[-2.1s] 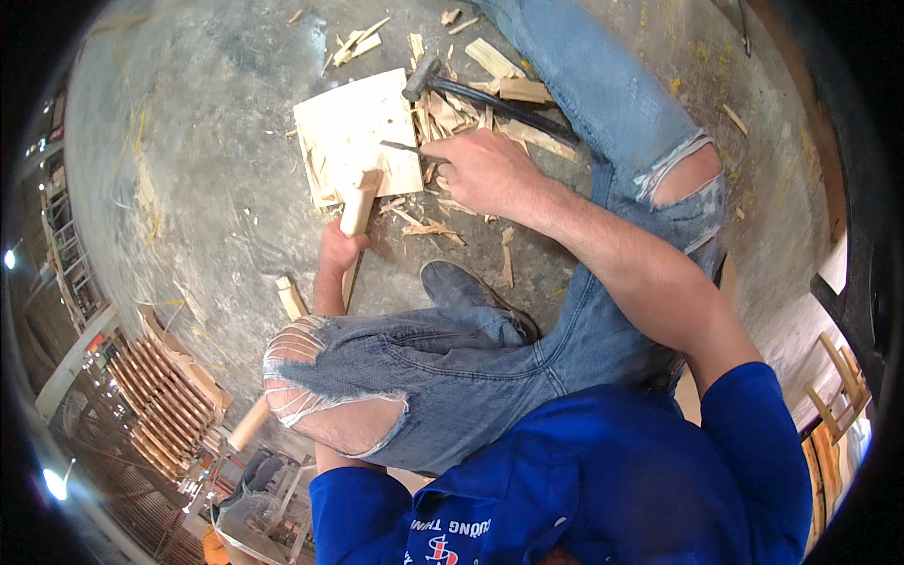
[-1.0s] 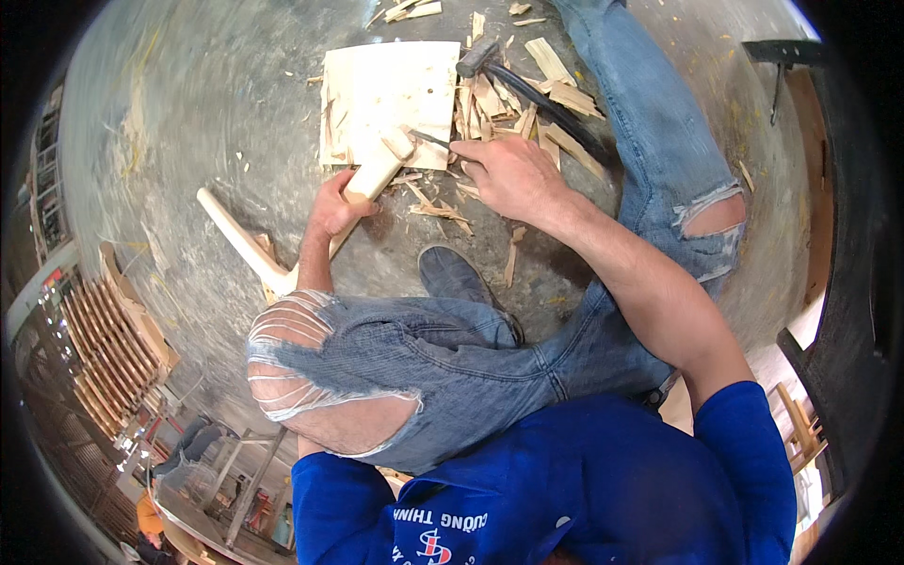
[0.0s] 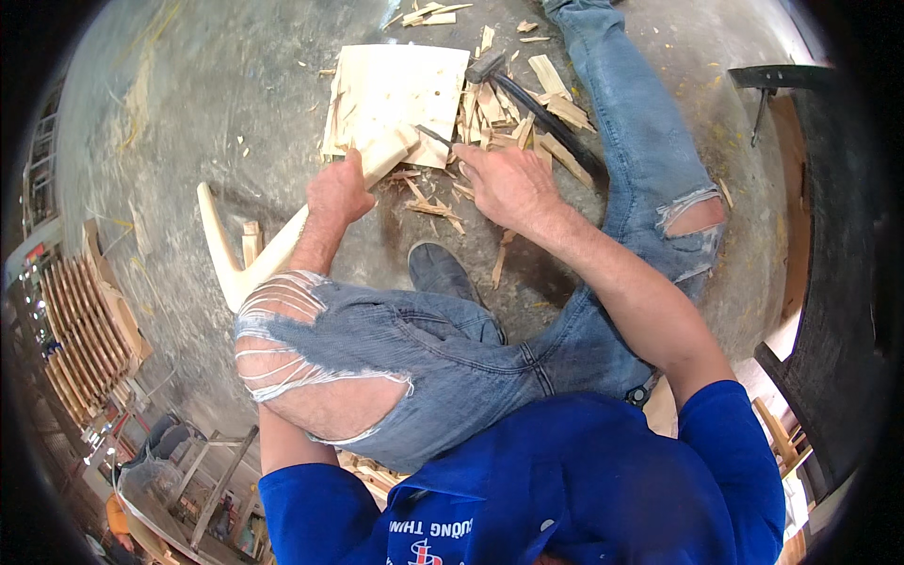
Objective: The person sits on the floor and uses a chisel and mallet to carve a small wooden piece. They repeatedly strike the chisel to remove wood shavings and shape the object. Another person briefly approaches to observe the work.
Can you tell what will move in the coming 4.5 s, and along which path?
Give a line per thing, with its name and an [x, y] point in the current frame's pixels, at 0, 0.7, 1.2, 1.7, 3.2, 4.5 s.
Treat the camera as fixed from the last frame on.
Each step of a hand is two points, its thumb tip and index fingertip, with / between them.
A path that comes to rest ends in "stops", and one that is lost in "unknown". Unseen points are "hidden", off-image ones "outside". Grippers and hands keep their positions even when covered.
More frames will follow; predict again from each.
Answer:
V-shaped pale wooden piece: [287, 237] [300, 248] [301, 245] [298, 244] [284, 258] [285, 259]
metal chisel: [451, 145] [447, 156] [454, 150] [447, 156] [433, 157] [430, 159]
right hand: [477, 171]/[467, 162] [470, 181]/[460, 171] [472, 174]/[459, 158] [479, 195]/[463, 172] [460, 197]/[447, 170] [461, 195]/[445, 169]

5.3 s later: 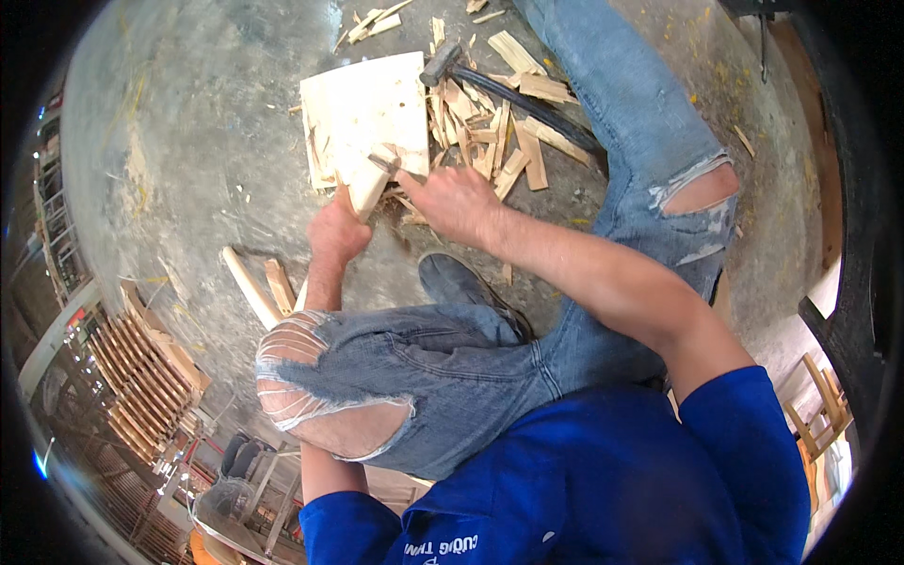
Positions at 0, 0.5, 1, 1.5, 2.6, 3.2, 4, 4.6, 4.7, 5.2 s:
V-shaped pale wooden piece: [301, 295] [303, 294] [306, 289] [319, 270] [309, 281] [310, 282] [307, 276] [308, 276] [312, 279] [309, 286]
metal chisel: [400, 172] [411, 175] [408, 175] [429, 166] [406, 170] [407, 179] [400, 170] [395, 161] [401, 168] [413, 179]
left hand: [358, 225]/[346, 192] [356, 222]/[345, 195] [357, 218]/[346, 194] [372, 202]/[362, 179] [360, 219]/[350, 196] stops
right hand: [435, 203]/[424, 183] [451, 213]/[432, 186] [448, 207]/[433, 189] [467, 192]/[452, 175] [444, 193]/[429, 180] [447, 210]/[424, 184] [438, 198]/[415, 171] [423, 180]/[402, 158] [438, 200]/[415, 174] [457, 208]/[423, 183]

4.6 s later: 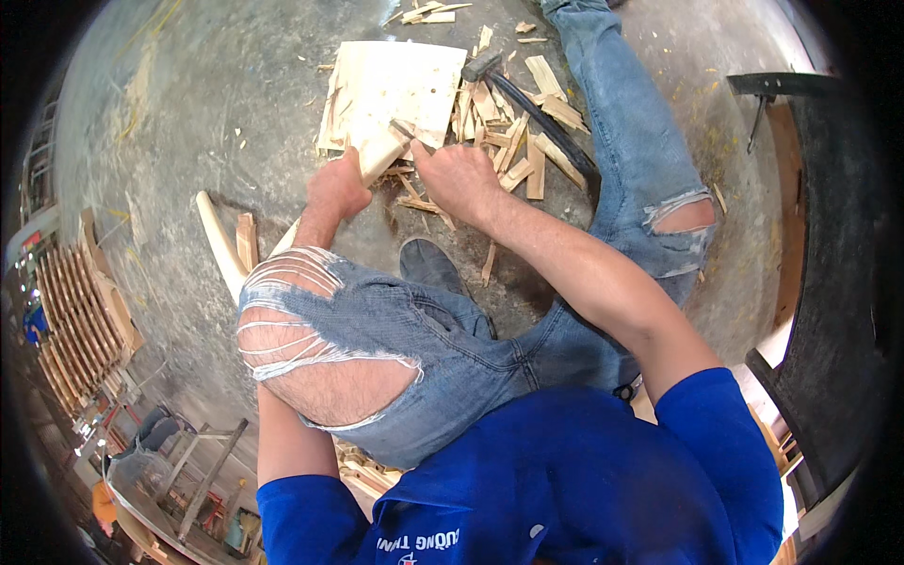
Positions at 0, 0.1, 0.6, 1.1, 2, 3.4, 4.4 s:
metal chisel: [415, 140] [419, 149] [427, 162] [430, 158] [427, 145] [432, 151] [425, 147]
right hand: [437, 164]/[422, 140] [446, 186]/[428, 159] [462, 198]/[434, 168] [458, 192]/[439, 164] [451, 178]/[432, 154] [465, 183]/[451, 161] [451, 178]/[448, 165]

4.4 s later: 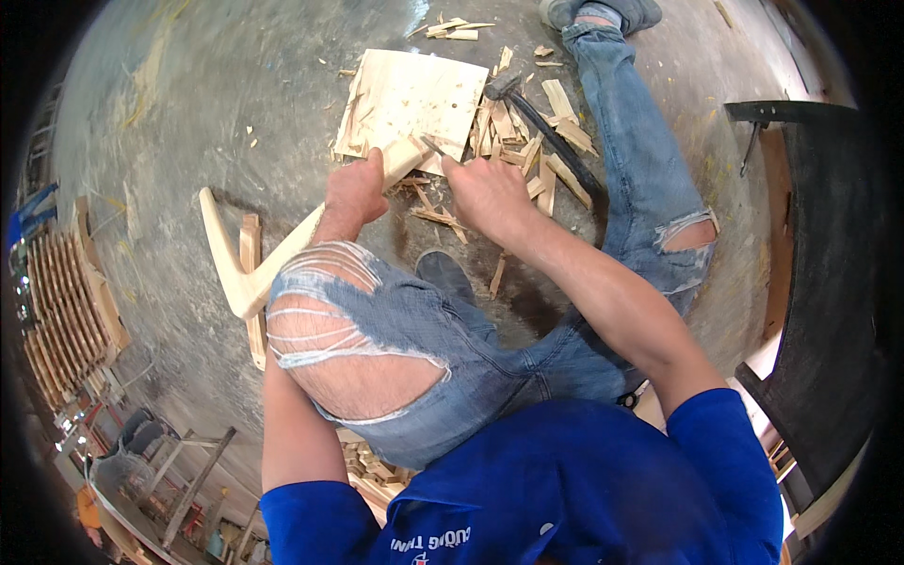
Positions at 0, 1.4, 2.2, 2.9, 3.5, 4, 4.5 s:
right hand: [470, 189]/[466, 176] [475, 198]/[472, 186] [457, 180]/[456, 173] [486, 209]/[470, 183] [487, 204]/[476, 184] [470, 200]/[461, 178] [454, 191]/[449, 177]

